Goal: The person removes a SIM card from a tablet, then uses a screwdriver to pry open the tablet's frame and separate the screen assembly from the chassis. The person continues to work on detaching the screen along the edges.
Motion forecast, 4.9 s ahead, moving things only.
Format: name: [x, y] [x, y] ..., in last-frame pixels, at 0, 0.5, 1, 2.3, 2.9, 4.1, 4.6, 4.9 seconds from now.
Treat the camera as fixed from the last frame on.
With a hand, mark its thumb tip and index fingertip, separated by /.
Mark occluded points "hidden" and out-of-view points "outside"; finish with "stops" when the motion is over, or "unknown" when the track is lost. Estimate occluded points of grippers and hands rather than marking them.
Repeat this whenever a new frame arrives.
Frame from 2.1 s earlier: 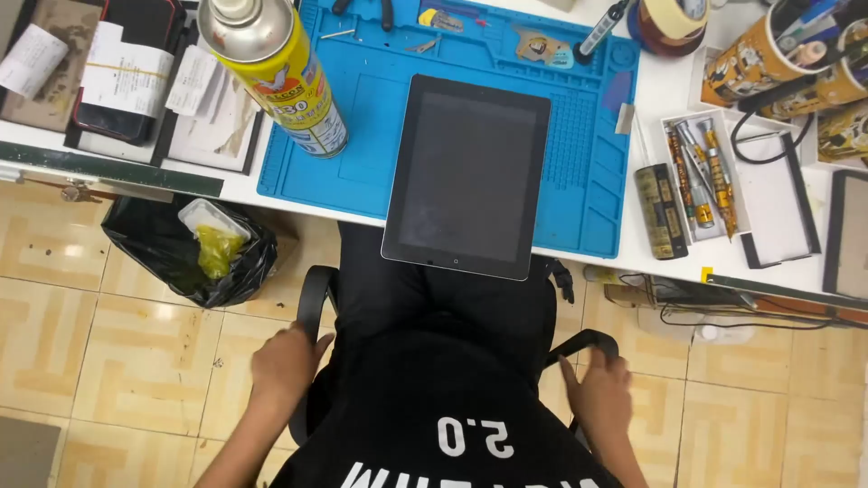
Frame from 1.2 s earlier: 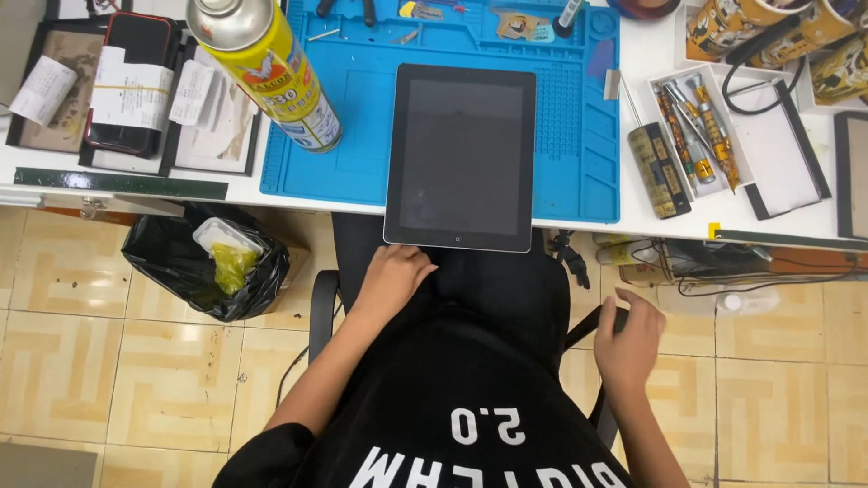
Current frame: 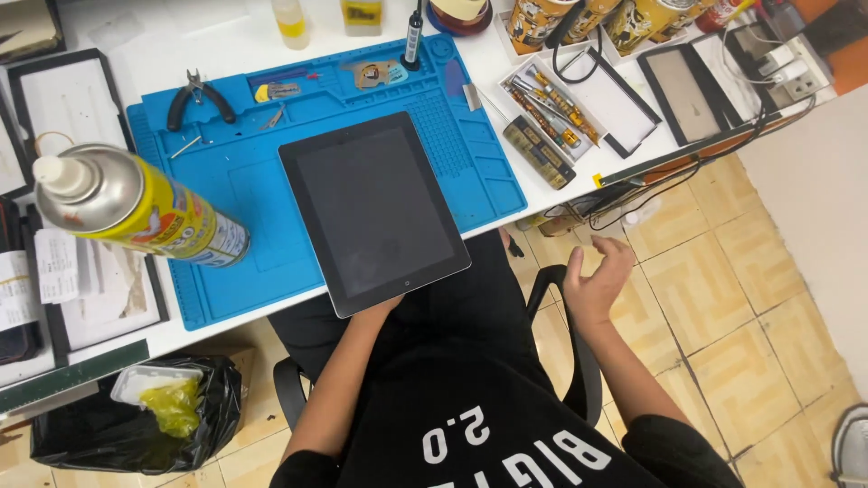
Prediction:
cylindrical rotary tool with thin metal rod: [538, 152] [519, 130] [476, 313] [263, 264] [282, 273] [278, 268] [276, 265] [269, 274]
small metal razor blade: [472, 96] [472, 96] [472, 96] [421, 112] [271, 227] [273, 234] [268, 233] [272, 216]
left hand: [404, 322]/[405, 307] [405, 355]/[405, 346] [495, 286]/[475, 226] [260, 240]/[278, 211] [282, 251]/[280, 218] [277, 245]/[298, 245] [273, 244]/[299, 258] [266, 247]/[294, 247]
right hand: [580, 247]/[592, 237] [519, 132]/[532, 104] [498, 330]/[486, 276] [428, 131]/[422, 128] [271, 252]/[245, 235] [270, 248]/[262, 253] [263, 247]/[254, 252] [266, 235]/[257, 236]

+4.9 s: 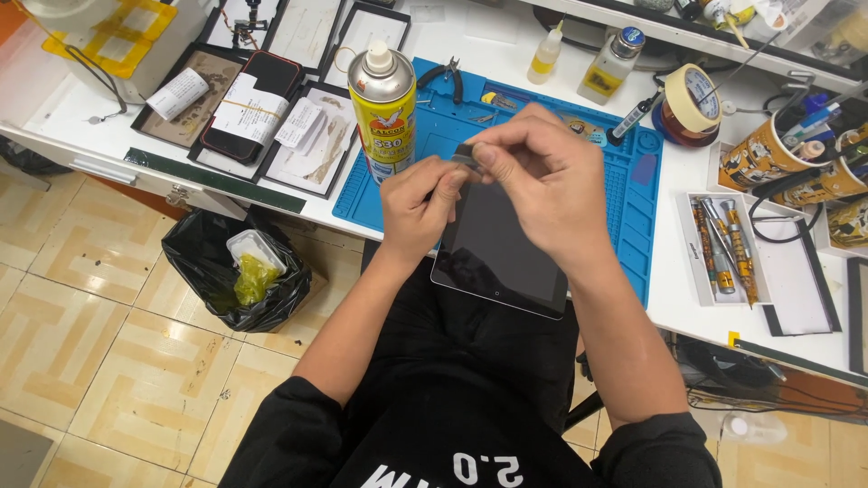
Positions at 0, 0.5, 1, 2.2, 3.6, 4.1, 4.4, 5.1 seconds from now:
cylindrical rotary tool with thin metal rod: [429, 198] [413, 197] [410, 200] [392, 220] [403, 201] [406, 203] [405, 201] [415, 207]
small metal razor blade: [467, 156] [455, 167] [432, 171] [390, 401] [428, 183] [427, 186] [429, 184] [487, 125]
left hand: [459, 164]/[472, 179] [432, 168]/[452, 151] [445, 175]/[450, 169] [422, 198]/[429, 189] [434, 181]/[431, 174] [448, 191]/[435, 175] [441, 183]/[432, 174] [422, 165]/[417, 163]
right hand: [479, 146]/[473, 143] [467, 170]/[465, 142] [448, 158]/[439, 151] [419, 408]/[434, 405] [445, 173]/[436, 161] [445, 173]/[433, 168] [445, 168]/[431, 165] [513, 106]/[496, 107]

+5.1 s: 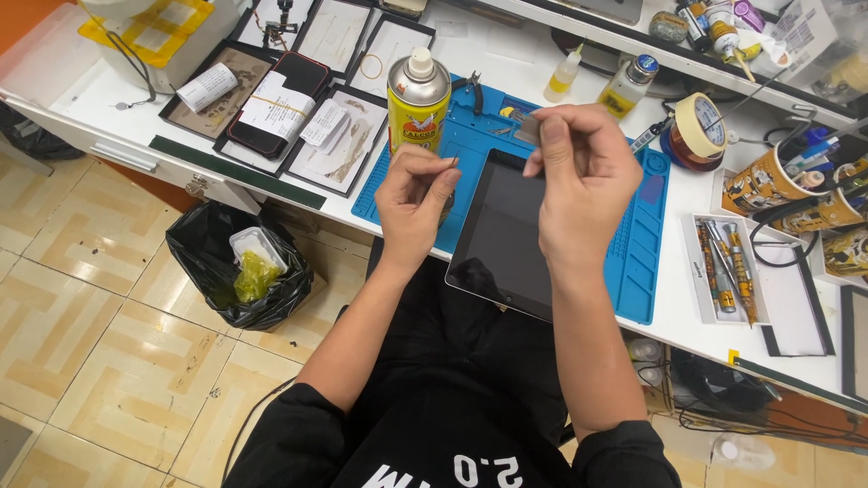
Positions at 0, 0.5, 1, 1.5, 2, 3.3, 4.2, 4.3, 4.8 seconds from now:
cylindrical rotary tool with thin metal rod: [445, 206] [444, 210] [466, 215] [480, 220] [482, 218] [471, 209] [488, 231] [503, 253] [682, 366]
small metal razor blade: [528, 130] [353, 328] [569, 270] [708, 233] [572, 136] [532, 141] stops
left hand: [454, 166]/[450, 164] [450, 173]/[446, 169] [446, 174]/[438, 179] [458, 180]/[451, 180] [457, 187]/[451, 186] [452, 187]/[448, 186] [461, 191]/[449, 197] [484, 212]/[463, 217] [575, 324]/[580, 306]
right hand: [554, 114]/[537, 114] [358, 317]/[365, 321] [622, 298]/[601, 295] [723, 228]/[714, 226] [582, 130]/[576, 129] [529, 118]/[529, 108] [466, 288]/[492, 190] [455, 321]/[508, 221] [658, 334]/[668, 326]

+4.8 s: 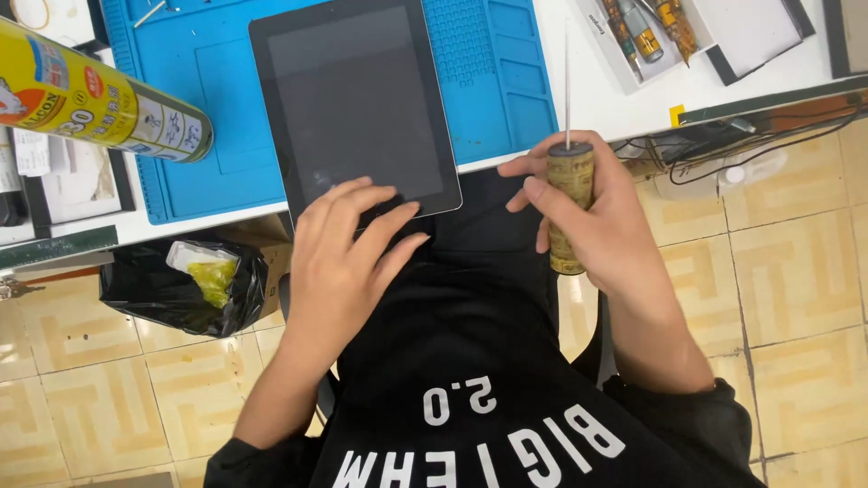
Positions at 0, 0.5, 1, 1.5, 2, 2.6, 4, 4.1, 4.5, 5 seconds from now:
cylindrical rotary tool with thin metal rod: [570, 206] [542, 229] [535, 235] [535, 233] [527, 221] [491, 222] [527, 154] [527, 158] [545, 166] [492, 152]
tablet's black-bordered front glass panel: [355, 111] [355, 111] [356, 110] [357, 107] [356, 96] [323, 90] [163, 105] [157, 109] [160, 111] [162, 119]
left hand: [420, 230]/[408, 208] [452, 202]/[452, 186] [446, 198]/[458, 188] [447, 193]/[453, 200] [449, 199]/[446, 203] [386, 212]/[364, 195] [118, 269]/[53, 239] [113, 271]/[44, 242] [124, 265]/[59, 247] [220, 373]/[226, 348]
right hand: [527, 180]/[537, 160] [504, 217]/[507, 189] [498, 223]/[498, 198] [495, 222]/[493, 197] [483, 210]/[483, 179] [435, 237]/[424, 189] [484, 110]/[468, 70] [511, 84]/[471, 66] [518, 94]/[512, 107] [453, 74]/[453, 40]

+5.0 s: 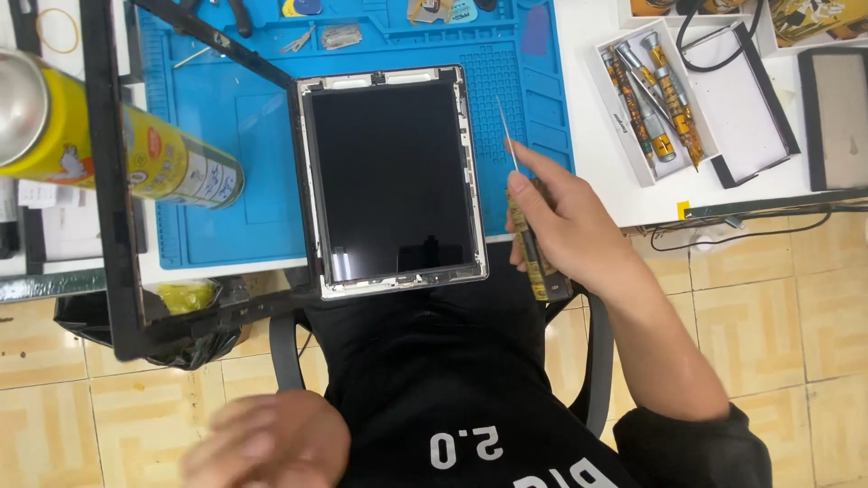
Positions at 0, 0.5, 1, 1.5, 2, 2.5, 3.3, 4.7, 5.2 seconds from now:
cylindrical rotary tool with thin metal rod: [537, 247] [497, 201] [498, 188] [532, 188] [546, 191] [542, 195] [499, 199] [510, 203] [511, 202]
left hand: [262, 469]/[267, 438] [543, 280]/[511, 187] [540, 259]/[506, 176] [478, 122]/[464, 70] [486, 114]/[470, 72] [506, 141]/[513, 149] [531, 258]/[498, 176] [538, 255]/[500, 174] [542, 254]/[502, 175]
right hand: [514, 178]/[506, 138] [471, 134]/[475, 110] [475, 136]/[474, 111] [523, 127]/[512, 103] [530, 130]/[512, 107] [525, 135]/[509, 103] [476, 126]/[472, 103] [484, 130]/[477, 107] [484, 131]/[477, 106]

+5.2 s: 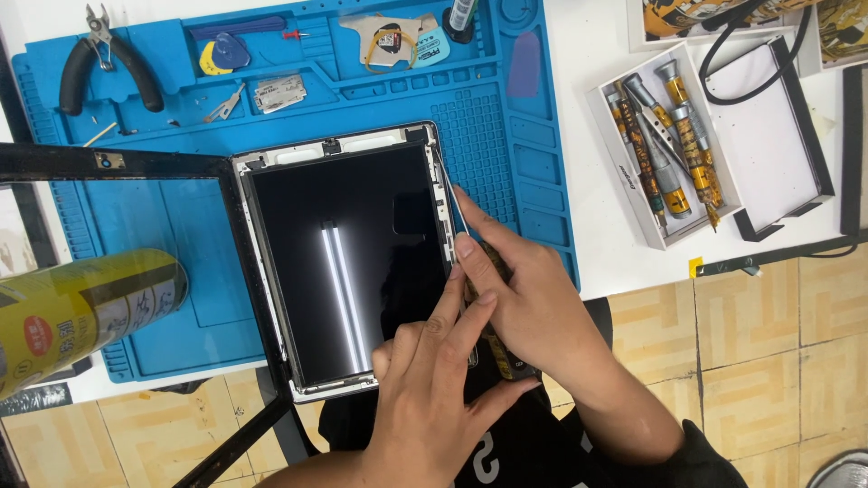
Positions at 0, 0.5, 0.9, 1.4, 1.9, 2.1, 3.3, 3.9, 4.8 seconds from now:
cylindrical rotary tool with thin metal rod: [496, 325] [496, 324] [501, 324] [507, 298] [521, 299] [523, 298] [556, 309] stops
left hand: [535, 375]/[484, 298] [536, 371]/[484, 298] [534, 381]/[491, 299] [542, 363]/[501, 281] [557, 349]/[509, 274] [556, 350]/[508, 271] [466, 144]/[457, 150] [455, 140]/[436, 150] [431, 135]/[414, 153]
right hand: [459, 244]/[451, 188] [463, 240]/[454, 185] [467, 244]/[455, 188] [477, 225]/[460, 176] [487, 222]/[464, 173] [487, 219]/[465, 173] [552, 232]/[502, 190] [553, 234]/[499, 196] [548, 233]/[497, 199]

